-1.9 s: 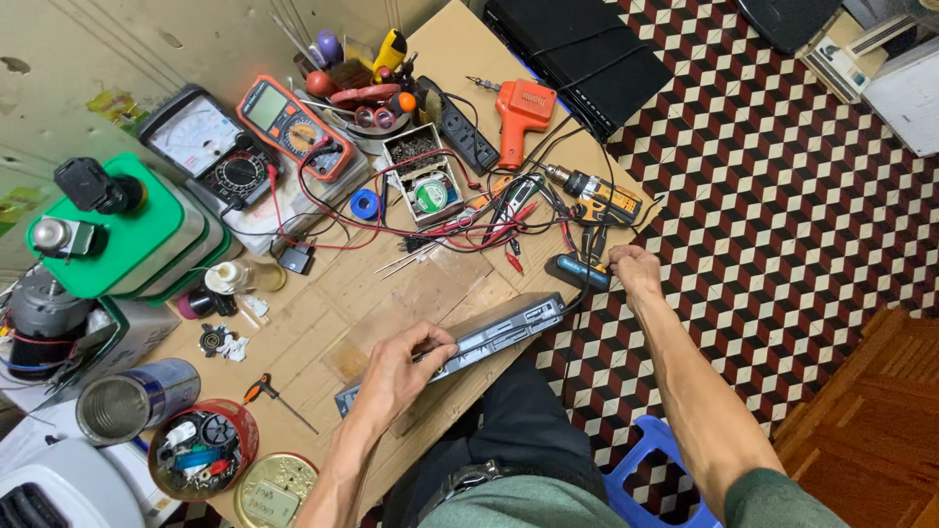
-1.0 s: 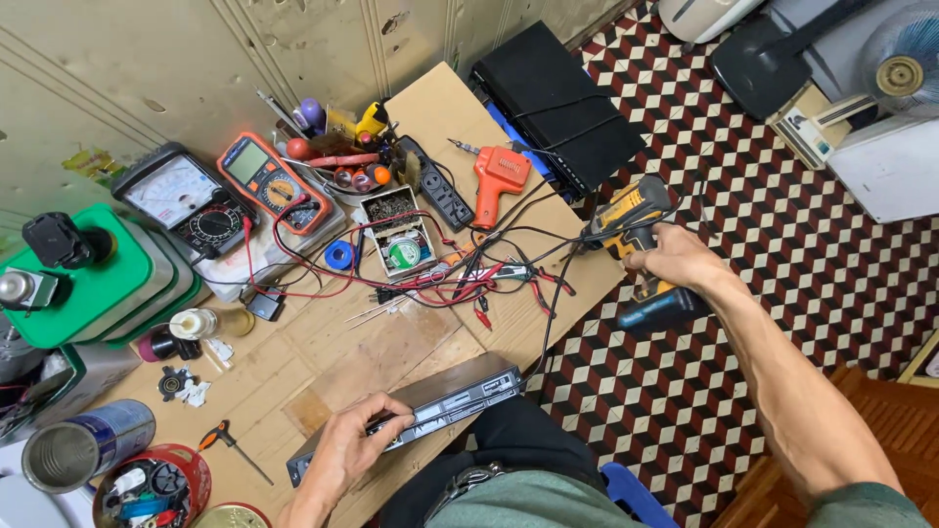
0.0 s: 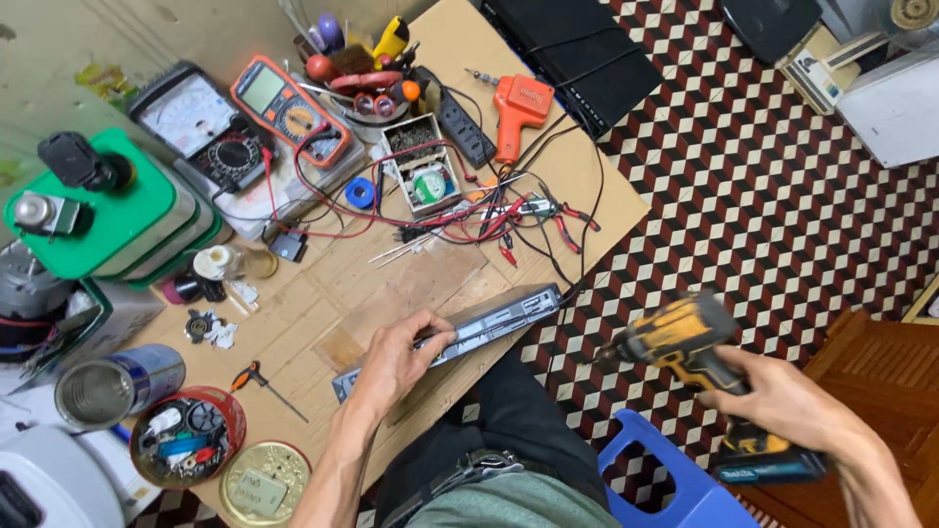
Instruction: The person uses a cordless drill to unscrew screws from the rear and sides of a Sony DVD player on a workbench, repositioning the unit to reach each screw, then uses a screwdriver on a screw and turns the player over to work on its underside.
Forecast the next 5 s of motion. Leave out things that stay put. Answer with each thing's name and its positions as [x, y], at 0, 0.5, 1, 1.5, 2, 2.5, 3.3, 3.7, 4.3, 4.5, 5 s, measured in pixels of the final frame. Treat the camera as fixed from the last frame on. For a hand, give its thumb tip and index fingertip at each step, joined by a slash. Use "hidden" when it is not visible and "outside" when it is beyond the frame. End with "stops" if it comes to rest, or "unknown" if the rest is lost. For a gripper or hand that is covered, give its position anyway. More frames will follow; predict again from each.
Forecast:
yellow and black cordless drill: [704, 367] [693, 386] [648, 405] [631, 415] [619, 407] [620, 406] [573, 350] [564, 343] [554, 347] [560, 337] [571, 324]
left hand: [448, 337]/[447, 330] [452, 340]/[448, 333] [451, 341]/[447, 331] [465, 361]/[449, 330] stops
right hand: [706, 404]/[716, 368] [663, 404]/[656, 358] [608, 429]/[611, 413] [597, 443]/[604, 438] [584, 440]/[591, 426] [587, 438]/[595, 428] [553, 409]/[539, 363] [542, 402]/[536, 372] [533, 405]/[509, 364] [563, 386]/[558, 353] [632, 324]/[627, 294]

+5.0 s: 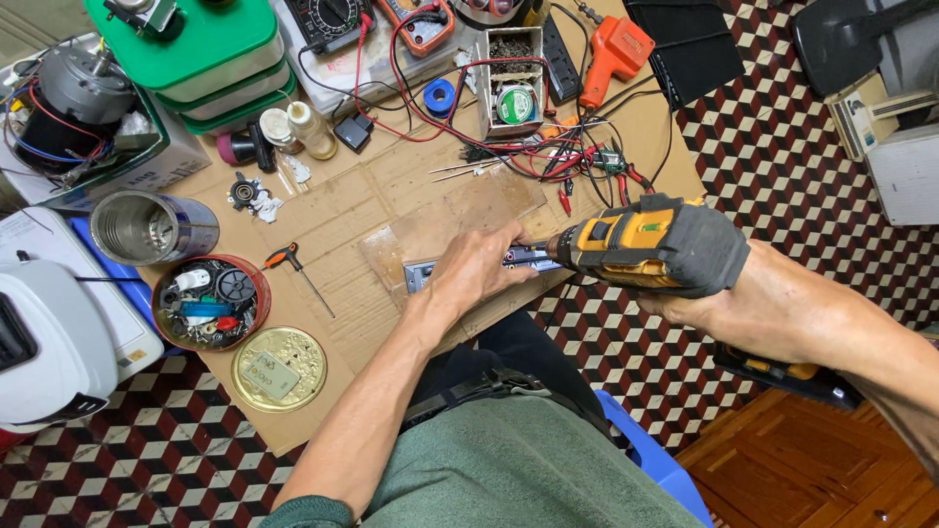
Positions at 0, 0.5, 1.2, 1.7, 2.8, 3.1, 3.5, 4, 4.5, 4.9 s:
yellow and black cordless drill: [663, 255] [651, 256] [824, 250] [566, 210] [470, 210] [468, 210] [465, 204] [488, 173] [483, 174] [480, 168]
Sony DVD player: [521, 258] [522, 258] [530, 257] [474, 285] [429, 312] stops
small screw: hidden hidden hidden hidden hidden hidden hidden [264, 272] [259, 269] [246, 258]
left hand: [530, 274]/[522, 241] [533, 279]/[521, 236] [526, 283]/[521, 244] [492, 303]/[469, 269] [321, 354]/[317, 354] [300, 350]/[291, 357] [285, 348]/[282, 353] [262, 297]/[257, 282] [259, 292]/[239, 270] [247, 279]/[226, 251]
right hand: [742, 260]/[735, 234] [677, 304]/[679, 272] [775, 265]/[773, 225] [548, 256]/[536, 240] [472, 247]/[456, 234] [474, 247]/[478, 248] [470, 246]/[473, 247] [482, 219]/[451, 196] [477, 218]/[443, 197] [485, 209]/[447, 193]

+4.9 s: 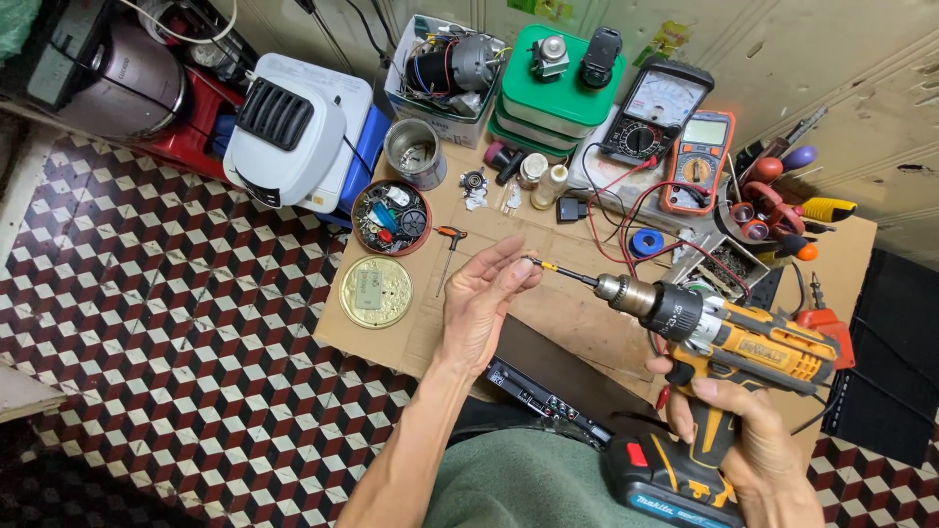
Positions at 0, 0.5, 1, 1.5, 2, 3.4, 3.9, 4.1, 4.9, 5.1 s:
yellow and black cordless drill: [722, 359] [703, 365] [725, 375] [755, 401] [761, 406] [760, 407] [757, 411] [759, 410] [842, 379] [843, 375]
Sony DVD player: [558, 386] [558, 386] [577, 394] [604, 370] [606, 370] [586, 351] [584, 350] [583, 350] [599, 349] [599, 349]
small screw: [530, 258] [554, 248] [568, 256] [569, 301] [557, 316] hidden hidden hidden hidden hidden
left hand: [520, 271]/[521, 242] [545, 273]/[549, 240] [505, 408]/[510, 336] [545, 358]/[532, 308] [556, 377]/[546, 329] [531, 352]/[529, 297] [534, 355]/[533, 298] [534, 355]/[533, 297] [562, 359]/[562, 295] [562, 360]/[562, 296]
right hand: [700, 387]/[672, 346] [699, 379]/[657, 344] [717, 387]/[678, 359] [738, 421]/[715, 388] [739, 428]/[713, 417] [715, 438]/[688, 413] [710, 436]/[680, 413] [711, 438]/[689, 415] [782, 441]/[792, 430] [762, 432]/[791, 438]

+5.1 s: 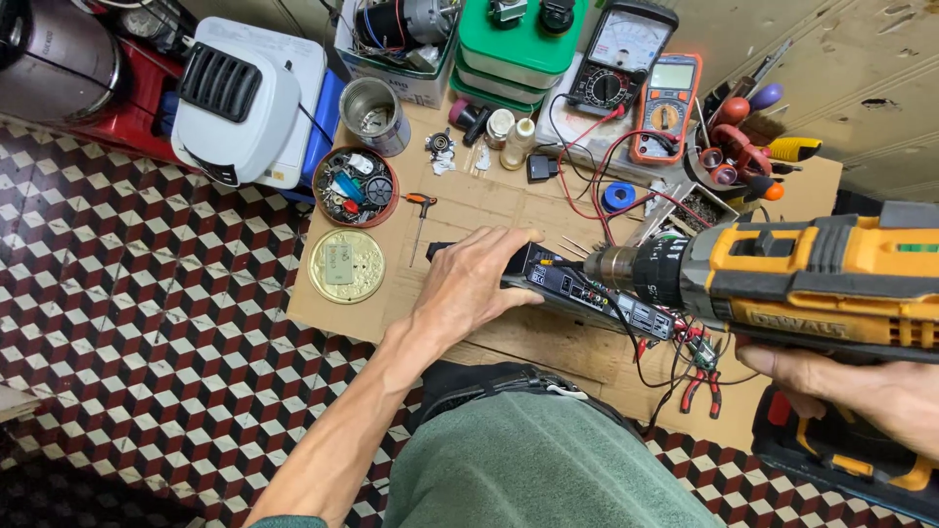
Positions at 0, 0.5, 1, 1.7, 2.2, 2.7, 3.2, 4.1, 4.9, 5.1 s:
yellow and black cordless drill: [814, 293] [810, 291] [796, 250] [582, 275] [581, 276] [569, 306] [571, 319] [701, 334] [678, 349] [685, 366]
Sony DVD player: [575, 287] [572, 290] [579, 298] [605, 322] [614, 319] [537, 296] [541, 299] [580, 314] [591, 313] [591, 313]
left hand: [538, 302]/[535, 235] [539, 305]/[533, 239] [535, 309]/[533, 249] [534, 323]/[520, 286] [537, 323]/[523, 279] [540, 319]/[523, 278] [539, 326]/[526, 277] [520, 340]/[476, 276] [376, 263]/[365, 252] [373, 257]/[362, 250]
right hand: [737, 356]/[764, 360] [750, 356]/[766, 347] [902, 338]/[867, 303] [604, 324]/[617, 304] [593, 322]/[592, 292] [612, 332]/[575, 263] [610, 345]/[553, 260] [675, 353]/[668, 320] [653, 364]/[650, 331] [652, 376]/[655, 340]

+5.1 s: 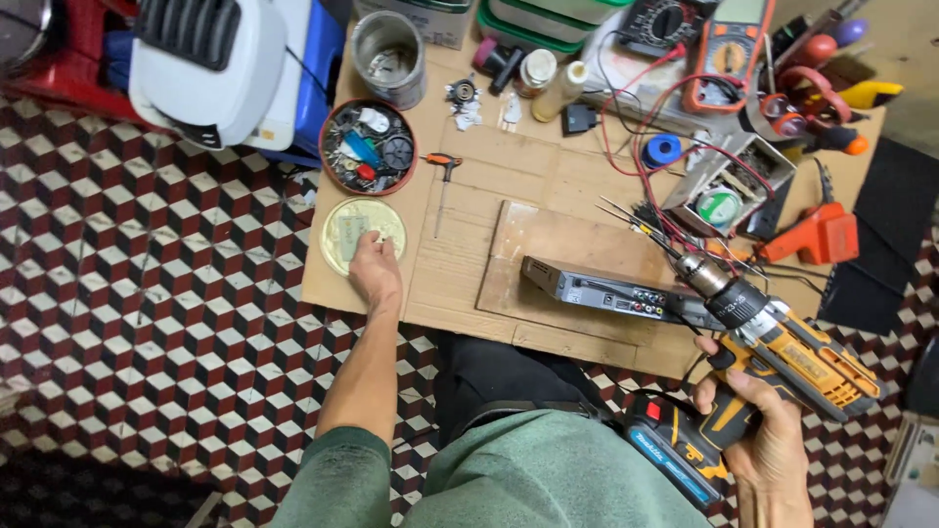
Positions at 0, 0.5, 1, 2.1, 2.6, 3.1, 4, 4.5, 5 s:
yellow and black cordless drill: [770, 364] [801, 430] [820, 494] outside outside outside outside outside outside
Sony DVD player: [619, 293] [619, 293] [619, 293] [619, 293] [619, 293] [619, 293] [619, 293] [646, 297] [654, 300]
small screw: hidden hidden hidden [794, 388] [804, 346] [789, 332] hidden hidden hidden
left hand: [390, 241]/[377, 234] [385, 236]/[382, 237] [385, 231]/[389, 231] [788, 380]/[781, 377] [799, 350]/[796, 350] [785, 339]/[779, 336] [780, 340]/[783, 336] [803, 346]/[813, 309] [802, 344]/[815, 311]
right hand: [734, 376]/[731, 334] [758, 433]/[758, 390] [776, 500]/[780, 452] [931, 522]/[892, 476] [896, 505]/[883, 490] [897, 495]/[887, 478] [931, 487]/[931, 454] outside outside

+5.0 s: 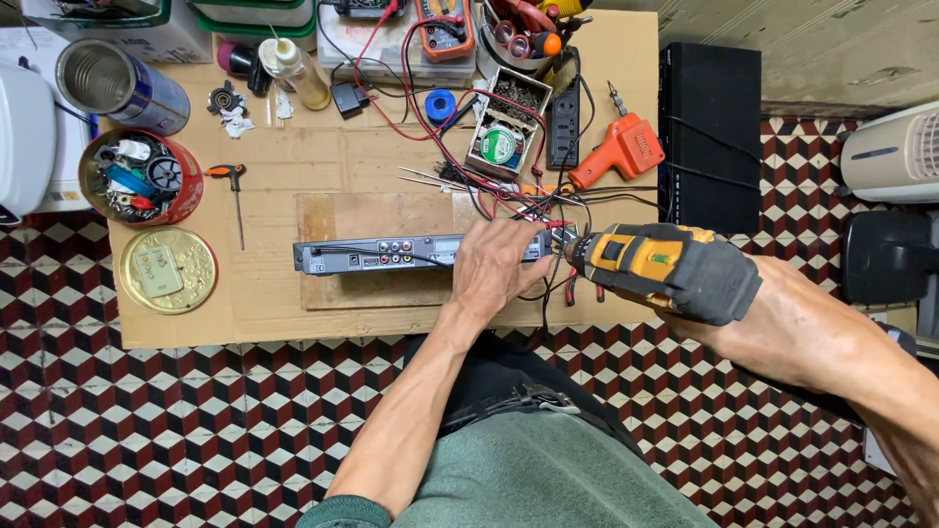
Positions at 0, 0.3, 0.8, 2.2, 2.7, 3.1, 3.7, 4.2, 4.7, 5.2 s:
yellow and black cordless drill: [671, 273] [668, 270] [658, 263] [647, 314] [526, 311] [491, 308] [424, 355] [354, 371] [348, 384] [361, 395]
Sony DVD player: [423, 254] [423, 253] [423, 253] [395, 270] [383, 248] [393, 245] stops
left hand: [545, 260]/[539, 224] [547, 259]/[539, 226] [546, 263]/[539, 227] [428, 323]/[461, 291] [408, 330]/[405, 288] [182, 290]/[175, 288] [188, 249]/[182, 245] [218, 248]/[222, 246] [224, 244]/[246, 240] [224, 234]/[250, 227]
right hand: [672, 318]/[672, 285] [668, 319]/[668, 268] [668, 308]/[657, 244] [637, 364]/[632, 325] [502, 352]/[504, 318] [462, 348]/[474, 310] [383, 387]/[406, 359] [313, 386]/[333, 364] [305, 398]/[323, 377] [312, 403]/[333, 379]

